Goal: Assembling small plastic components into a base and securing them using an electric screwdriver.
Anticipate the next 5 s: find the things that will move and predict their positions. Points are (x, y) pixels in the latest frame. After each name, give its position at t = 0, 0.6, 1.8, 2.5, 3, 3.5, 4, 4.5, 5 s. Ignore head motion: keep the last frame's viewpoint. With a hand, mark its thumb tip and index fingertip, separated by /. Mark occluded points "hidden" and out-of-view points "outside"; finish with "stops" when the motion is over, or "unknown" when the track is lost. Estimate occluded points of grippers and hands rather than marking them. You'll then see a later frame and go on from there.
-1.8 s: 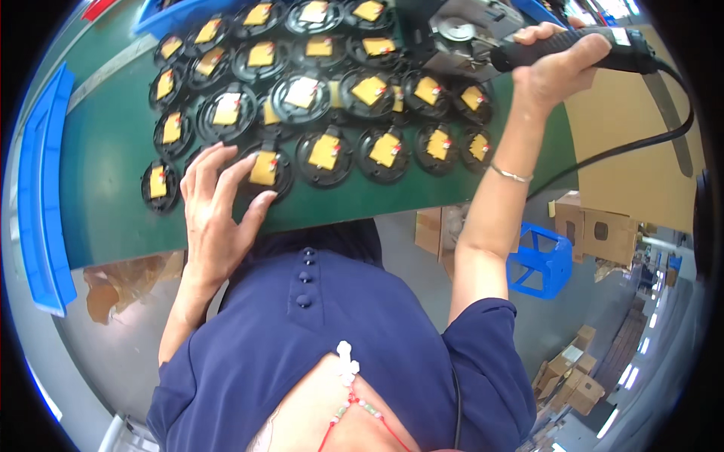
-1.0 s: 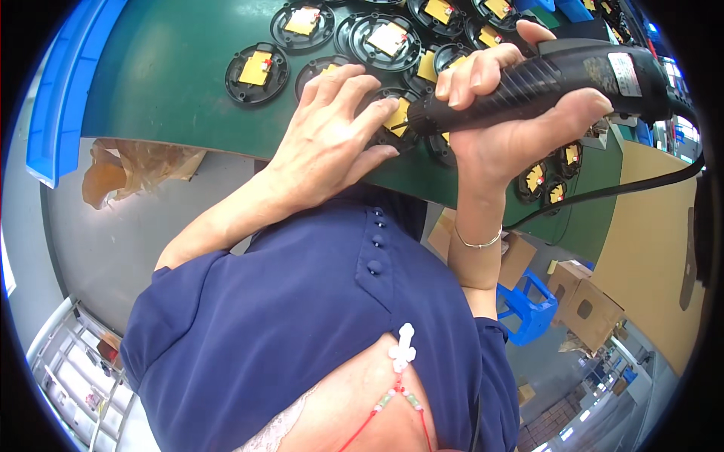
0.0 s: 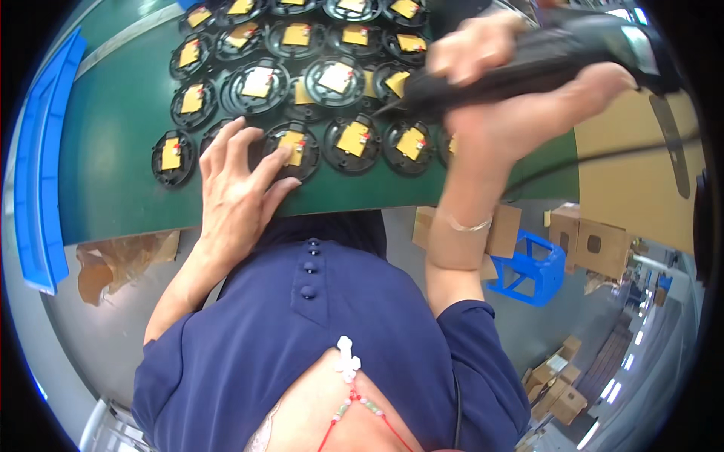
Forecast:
black corded electric screwdriver: (543, 66) (581, 69) (200, 49) (620, 108) (598, 80) (444, 8) (177, 49) (112, 86) (167, 24)
left hand: (285, 182)/(283, 148) (230, 176)/(215, 137) (252, 167)/(231, 143) (214, 173)/(200, 137) (182, 174)/(166, 147) (203, 170)/(180, 139) (209, 169)/(183, 142) (209, 171)/(181, 143) (199, 174)/(176, 146)
right hand: (635, 96)/outside (615, 56)/(579, 40) outside/(184, 39) (653, 156)/(578, 29) (616, 78)/(593, 57) (579, 26)/outside outside/(152, 28) (90, 97)/(118, 92) outside/(133, 21)

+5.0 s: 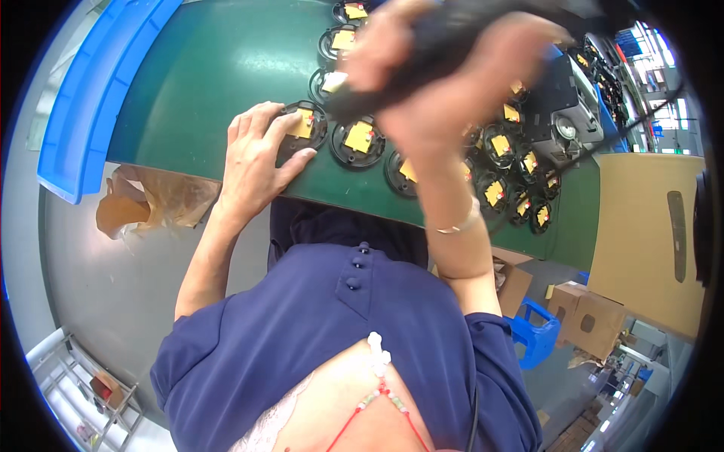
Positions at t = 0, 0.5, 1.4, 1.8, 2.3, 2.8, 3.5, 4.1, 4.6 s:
black corded electric screwdriver: (464, 40) (637, 198) (522, 48) (415, 5) (368, 9) (475, 26) (630, 177) (526, 77) (386, 24)
round black base with yellow board: (334, 84) (334, 84) (334, 84) (334, 84) (334, 84) (334, 84) (355, 105) (305, 122) (317, 122)
left hand: (303, 153)/(294, 116) (284, 125)/(278, 85) (309, 95)/(328, 79) (317, 103)/(332, 86) (313, 107)/(332, 85) (314, 100)/(332, 85) (382, 131)/(383, 95) (311, 152)/(294, 112) (318, 153)/(299, 117)
right hand: (549, 35)/outside (664, 212)/(649, 173) (593, 65)/(506, 0) outside outside (576, 9)/outside (650, 179)/(635, 159) (626, 107)/(524, 9) outside

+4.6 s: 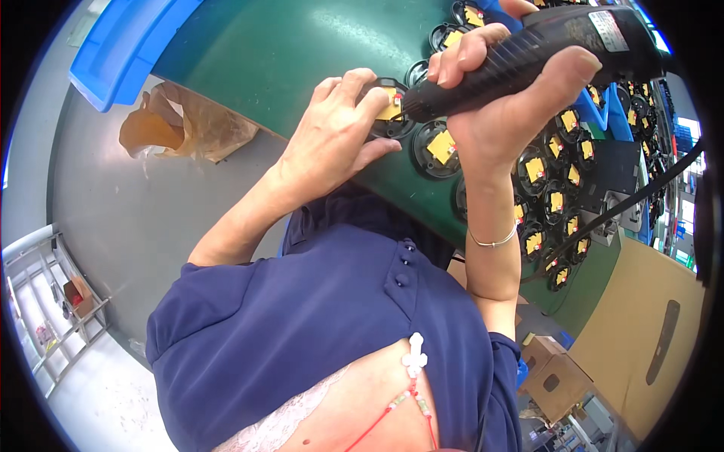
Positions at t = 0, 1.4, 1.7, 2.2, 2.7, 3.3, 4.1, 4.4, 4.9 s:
black corded electric screwdriver: (532, 62) (652, 224) (652, 285) (639, 243) (586, 117) (552, 94) (650, 286) (647, 270) (625, 234)
round black base with yellow board: (387, 107) (367, 103) (374, 96) stops
round black base with yellow board: (532, 170) (532, 170) (532, 170) (532, 170) (532, 170) (532, 170) (532, 170) (526, 169) (462, 141)
left hand: (389, 144)/(384, 101) (359, 135)/(364, 94) (381, 108)/(399, 57) (449, 110)/(464, 103) (442, 115)/(462, 114) (445, 117)/(462, 111) (505, 170)/(536, 147) (506, 185)/(532, 168) (446, 167)/(455, 158)
right hand: (632, 78)/outside (692, 272)/(686, 184) (669, 296)/(666, 270) (665, 274)/(652, 210) (619, 121)/(581, 74) (590, 88)/(542, 57) (666, 297)/(664, 272) (665, 281)/(656, 250) (657, 284)/(647, 200)

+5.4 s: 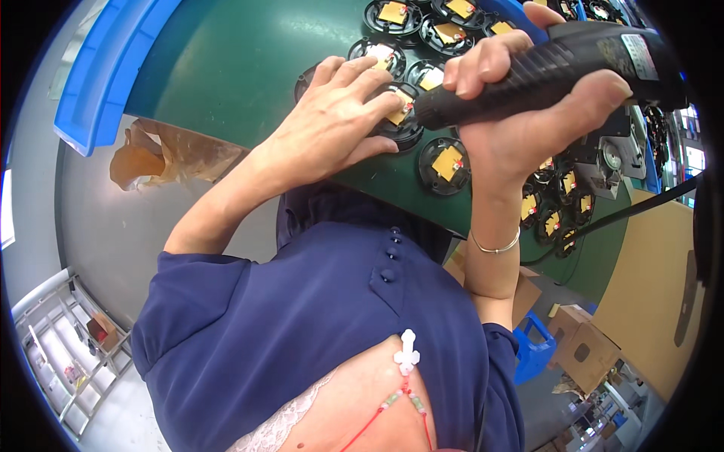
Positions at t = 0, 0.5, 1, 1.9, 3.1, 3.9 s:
black corded electric screwdriver: (549, 77) (521, 45) (446, 22) (661, 224) (569, 111) (647, 196)
round black base with yellow board: (394, 114) (396, 118) (383, 127) hidden (386, 104) (386, 104)
left hand: (386, 142)/(395, 100) (394, 144)/(392, 103) (384, 157)/(391, 108) (409, 134)/(429, 88) (464, 147)/(465, 120) (455, 130)/(475, 104)
right hand: (657, 95)/(533, 7) (610, 56)/outside (388, 58)/(382, 27) (678, 230)/(669, 202) (617, 111)/(566, 73) (687, 211)/(672, 165)

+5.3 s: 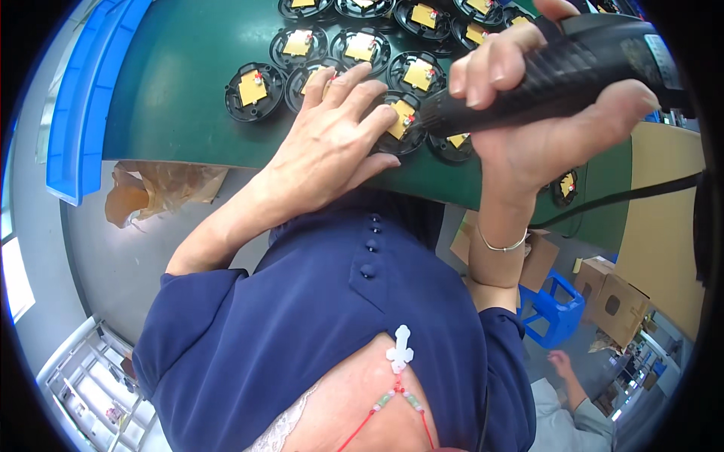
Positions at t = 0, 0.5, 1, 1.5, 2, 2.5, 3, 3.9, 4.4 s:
black corded electric screwdriver: (554, 79) (520, 53) (465, 42) (677, 172) (665, 133) (583, 78) (560, 66) (681, 164) (663, 168)
left hand: (387, 158)/(390, 117) (390, 156)/(388, 116) (377, 157)/(384, 112) (356, 155)/(371, 114) (418, 86)/(426, 66) (450, 93)/(466, 82) (445, 88)/(461, 85) (490, 96)/(502, 83) (525, 141)/(537, 129)
right hand: (685, 134)/outside (637, 55)/outside (433, 28)/outside unknown

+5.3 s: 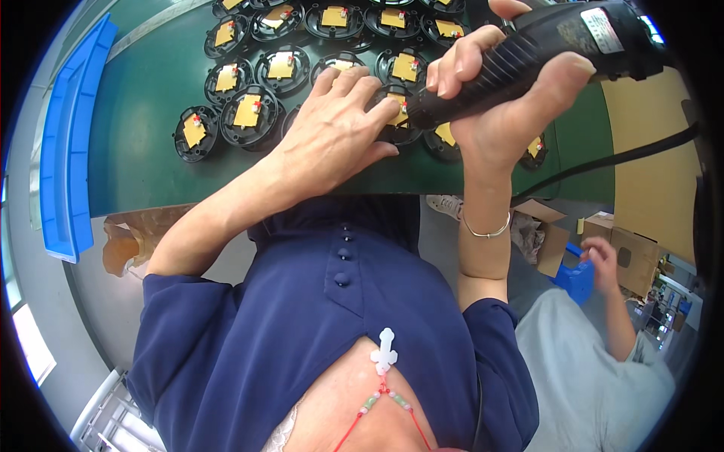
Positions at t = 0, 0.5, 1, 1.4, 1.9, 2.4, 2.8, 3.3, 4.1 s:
black corded electric screwdriver: (532, 59) (507, 45) (587, 90) (613, 162) (603, 143) (648, 128) (632, 63) (579, 64) (521, 42)
left hand: (387, 146)/(394, 104) (382, 152)/(386, 111) (380, 146)/(389, 108) (381, 149)/(391, 111) (380, 152)/(392, 112) (395, 115)/(406, 74) (410, 85)/(421, 60) (422, 75)/(435, 66) (430, 89)/(446, 85)
right hand: (606, 58)/outside (503, 22)/(446, 1) (641, 164)/(535, 14) (659, 237)/(624, 103) (652, 190)/(594, 87) (682, 153)/(653, 89) (653, 63)/(627, 34) (613, 71)/(562, 29) (555, 14)/(511, 4)

